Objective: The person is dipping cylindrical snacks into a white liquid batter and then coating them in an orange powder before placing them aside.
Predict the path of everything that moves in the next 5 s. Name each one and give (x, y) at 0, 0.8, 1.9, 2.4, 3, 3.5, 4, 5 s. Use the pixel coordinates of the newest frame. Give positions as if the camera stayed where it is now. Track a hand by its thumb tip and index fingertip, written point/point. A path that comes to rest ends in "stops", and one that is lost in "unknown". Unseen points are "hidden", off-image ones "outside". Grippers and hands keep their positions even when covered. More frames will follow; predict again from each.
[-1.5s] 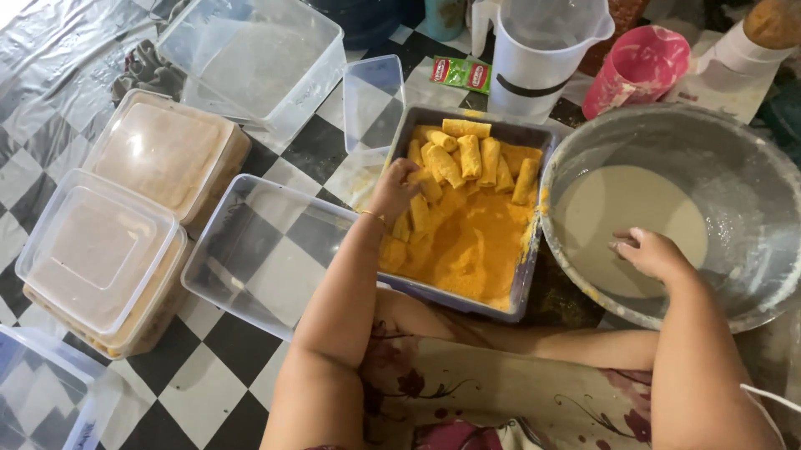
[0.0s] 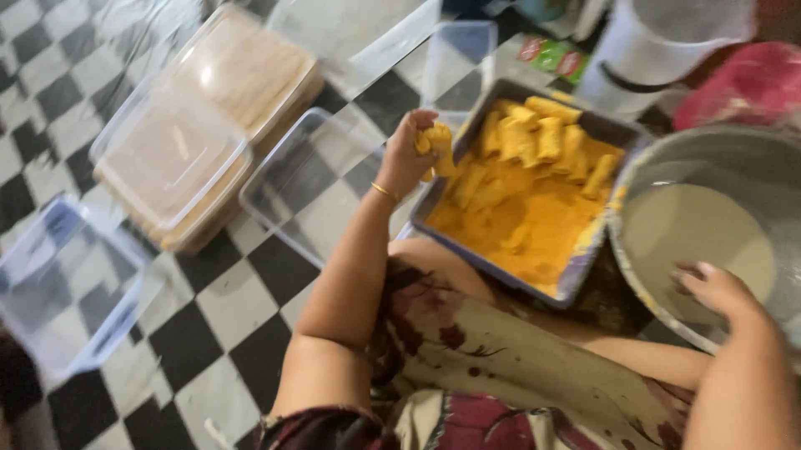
bunch of orange breaded rolls: (434, 146) (346, 243) stops
orange breaded roll: (468, 184) (468, 184) (468, 184) (487, 182) (506, 202) (513, 216) (526, 186) (320, 206)
left hand: (429, 163)/(431, 123) (335, 231)/(333, 214) (342, 222)/(336, 212) (481, 188)/(479, 184) (498, 211)/(498, 200) (504, 225)/(502, 214) (518, 196)/(533, 181) (333, 210)/(324, 206)

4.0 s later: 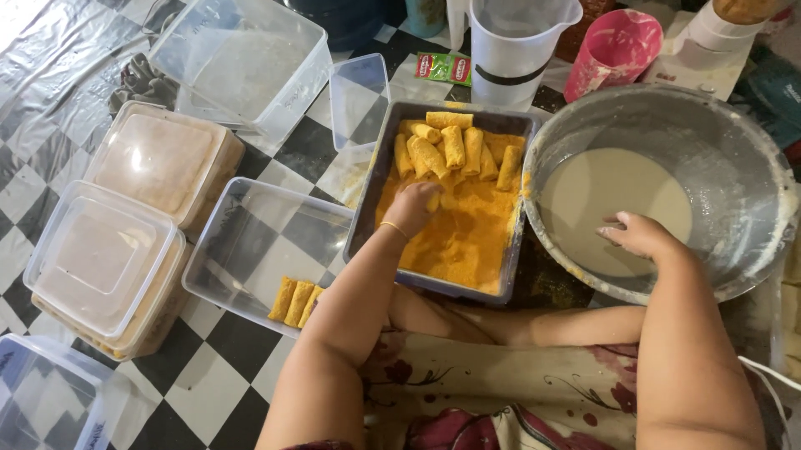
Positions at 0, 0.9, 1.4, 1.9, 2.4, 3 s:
orange breaded roll: (432, 199) (261, 271) (263, 274) (259, 283) (252, 297) (252, 297)
left hand: (430, 208)/(440, 190) (277, 270)/(270, 269) (266, 271)/(263, 266) (265, 278)/(264, 267) (355, 217)/(365, 211) (423, 248)/(420, 252)

